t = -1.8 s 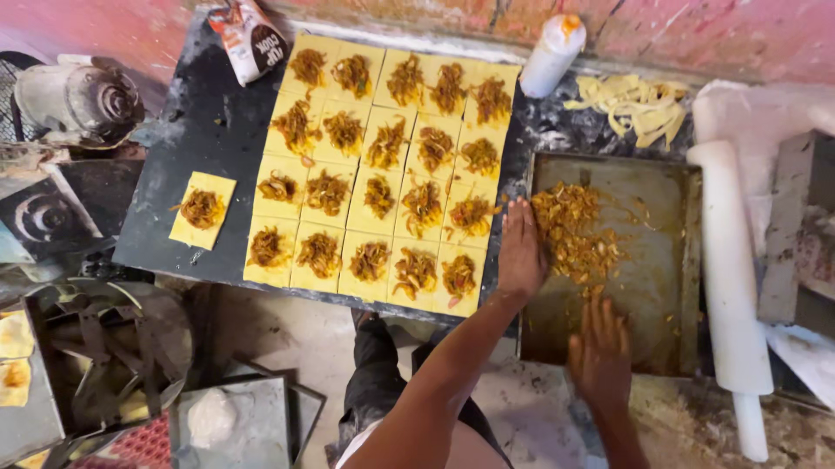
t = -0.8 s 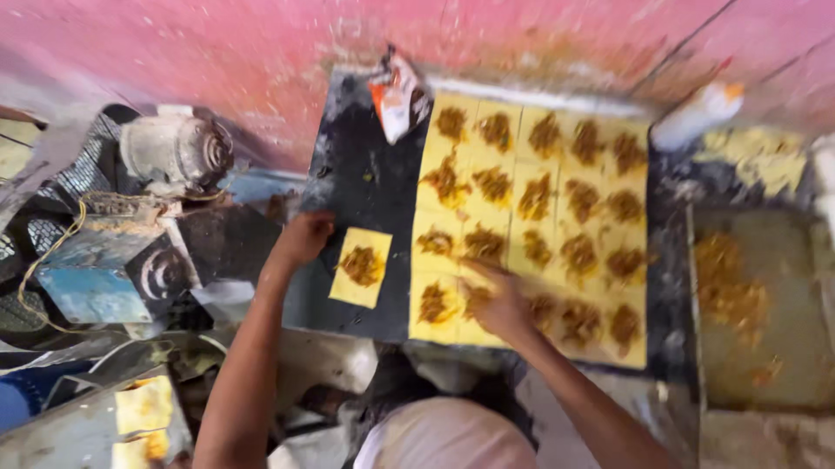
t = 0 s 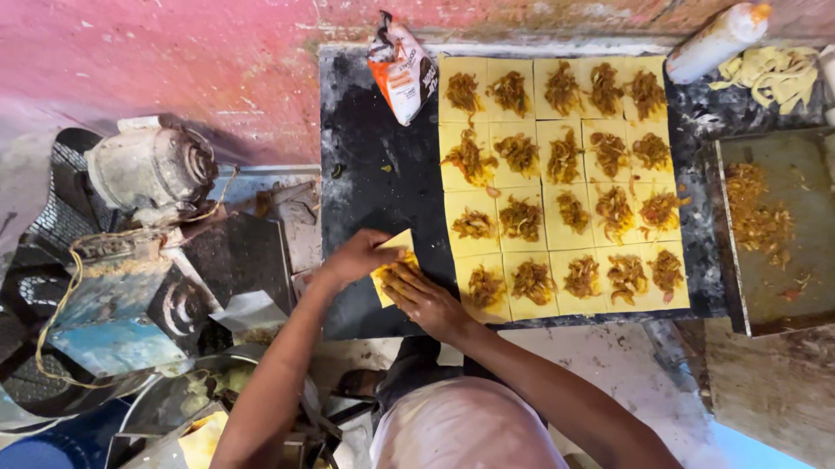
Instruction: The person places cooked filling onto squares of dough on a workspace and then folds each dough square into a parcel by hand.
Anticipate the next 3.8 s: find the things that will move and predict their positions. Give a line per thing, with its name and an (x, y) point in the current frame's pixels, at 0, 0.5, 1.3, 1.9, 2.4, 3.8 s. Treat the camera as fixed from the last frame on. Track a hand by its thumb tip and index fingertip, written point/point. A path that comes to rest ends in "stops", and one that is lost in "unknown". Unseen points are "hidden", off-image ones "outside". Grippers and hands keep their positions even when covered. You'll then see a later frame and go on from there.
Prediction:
yellow dough square with filling: (472, 223) (472, 223) (473, 209) (467, 214) (478, 212) (407, 223)
left hand: (400, 252)/(402, 250) (399, 241)/(399, 233) (435, 215)/(431, 207) (455, 193)/(445, 187) (490, 201)/(482, 198) (417, 228)/(411, 209)
right hand: (406, 306)/(384, 280) (408, 298)/(380, 277) (469, 230)/(462, 205) (476, 223)/(467, 204) (482, 246)/(462, 225) (478, 294)/(479, 274)

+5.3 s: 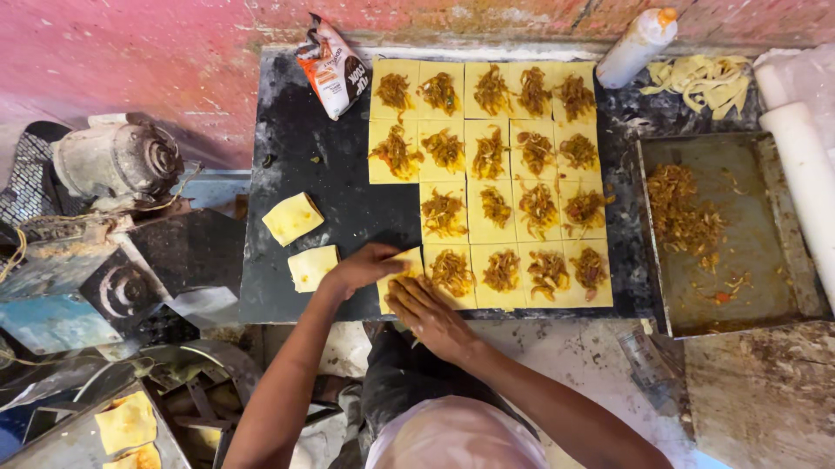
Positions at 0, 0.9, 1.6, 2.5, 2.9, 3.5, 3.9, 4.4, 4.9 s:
yellow dough square with filling: (402, 280) (407, 293) (407, 300) (276, 180) stops
yellow dough square with filling: (394, 151) (394, 151) (394, 151) (394, 151) (394, 159) (401, 156) (403, 161) (398, 156) (405, 171)
left hand: (405, 265)/(402, 265) (414, 335)/(409, 296) (410, 304)/(405, 278) (337, 150)/(329, 135) (398, 140)/(381, 129) (415, 135)/(412, 129) (402, 146)/(410, 134) (396, 202)/(406, 168) (406, 184)/(405, 162)
right hand: (408, 319)/(392, 297) (481, 262)/(476, 251) (489, 241)/(481, 231) (377, 152)/(394, 133) (399, 173)/(402, 148) (399, 189)/(389, 166) (425, 182)/(420, 165) (456, 165)/(458, 157) (415, 210)/(412, 195)

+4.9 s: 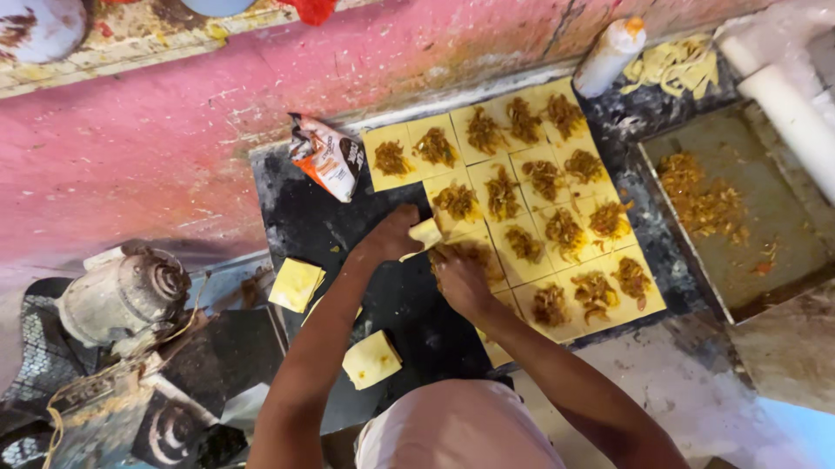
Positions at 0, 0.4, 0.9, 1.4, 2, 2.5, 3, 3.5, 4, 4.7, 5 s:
yellow dough square with filling: (421, 237) (311, 228) (306, 224) (295, 226) stops
yellow dough square with filling: (478, 261) (478, 261) (478, 261) (481, 271) (478, 273) (488, 277) (484, 272) (414, 266) stops
yellow dough square with filling: (500, 332) (500, 332) (500, 332) (500, 332) (500, 332) (500, 332) (500, 332) (497, 333) (493, 330) (472, 312) (474, 321)
left hand: (422, 247)/(415, 225) (325, 225)/(324, 220) (329, 226)/(311, 206) (461, 252)/(446, 249) (482, 246)/(478, 239) (488, 282)/(479, 266) (487, 284)/(466, 258) (447, 291)/(434, 274) (496, 308)/(491, 303) (477, 282)/(476, 276) (477, 309)/(471, 299)
right hand: (441, 273)/(433, 257) (373, 270)/(362, 262) (445, 279)/(435, 270) (481, 302)/(469, 280) (482, 300)/(458, 281) (516, 248)/(512, 244) (523, 290)/(522, 284) (499, 354)/(488, 331) (516, 361)/(493, 341) (489, 350)/(467, 324) (514, 307)/(499, 299)

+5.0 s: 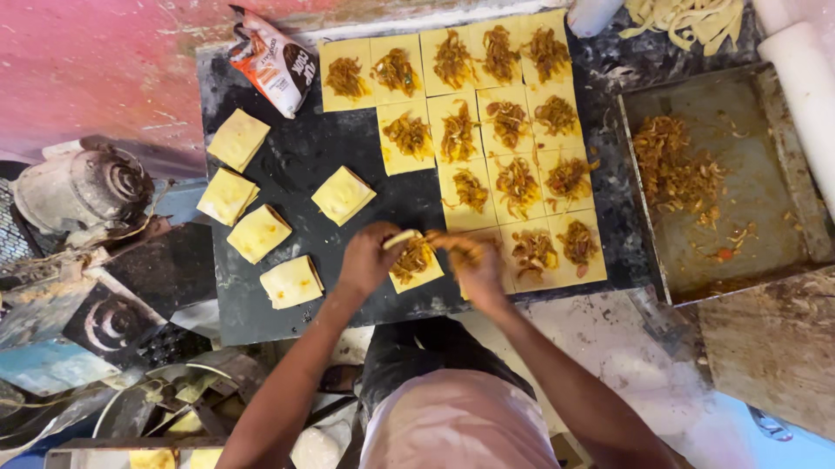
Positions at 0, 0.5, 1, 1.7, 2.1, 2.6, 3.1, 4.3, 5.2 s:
left hand: (407, 247)/(403, 236) (425, 303)/(415, 267) (402, 260)/(403, 242) (401, 117)/(388, 112) (420, 115)/(412, 112) (411, 116)/(412, 106) (406, 115)/(404, 107) (387, 159)/(381, 141) (314, 56)/(314, 52)
right hand: (447, 251)/(434, 240) (449, 255)/(433, 227) (436, 232)/(435, 221) (411, 168)/(399, 143) (409, 166)/(396, 140) (432, 159)/(419, 134) (435, 145)/(432, 129) (482, 130)/(480, 106) (392, 119)/(381, 103)

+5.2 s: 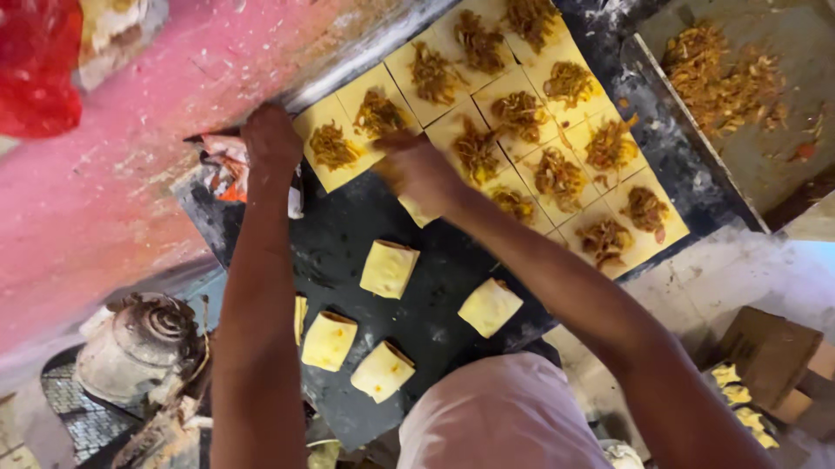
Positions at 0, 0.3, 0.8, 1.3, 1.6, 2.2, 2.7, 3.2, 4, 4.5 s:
left hand: (287, 127)/(285, 122) (298, 139)/(279, 127) (323, 121)/(322, 115) (318, 123)/(318, 113) (361, 182)/(345, 147) (342, 96)/(316, 90) (389, 85)/(376, 96) (379, 101)/(372, 91) (406, 138)/(403, 139) (447, 111)/(429, 107)
right hand: (399, 171)/(381, 160) (330, 177)/(316, 164) (355, 182)/(329, 163) (361, 174)/(330, 170) (416, 120)/(390, 112) (381, 135)/(361, 120) (402, 137)/(375, 111) (406, 104)/(391, 94) (457, 171)/(444, 147) (493, 164)/(466, 134)

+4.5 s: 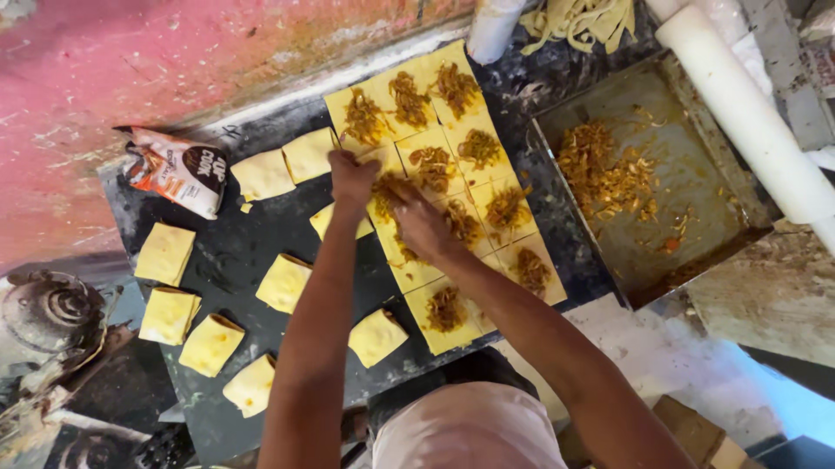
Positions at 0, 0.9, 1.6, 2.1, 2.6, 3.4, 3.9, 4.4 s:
yellow dough square with filling: (410, 257) (410, 257) (413, 255) (410, 260) (418, 271) (258, 235) (202, 262) (202, 262)
left hand: (373, 165)/(359, 159) (401, 223)/(390, 207) (396, 239)/(381, 237) (413, 238)/(414, 229) (434, 303)/(418, 277) (278, 245)/(262, 233) (419, 316)/(408, 304) (449, 307)/(442, 307)
right hand: (405, 217)/(384, 188) (447, 183)/(440, 174) (439, 286)/(409, 273) (431, 286)/(409, 281) (475, 226)/(474, 222) (444, 320)/(435, 294) (452, 361)/(428, 341) (454, 355)/(430, 338)

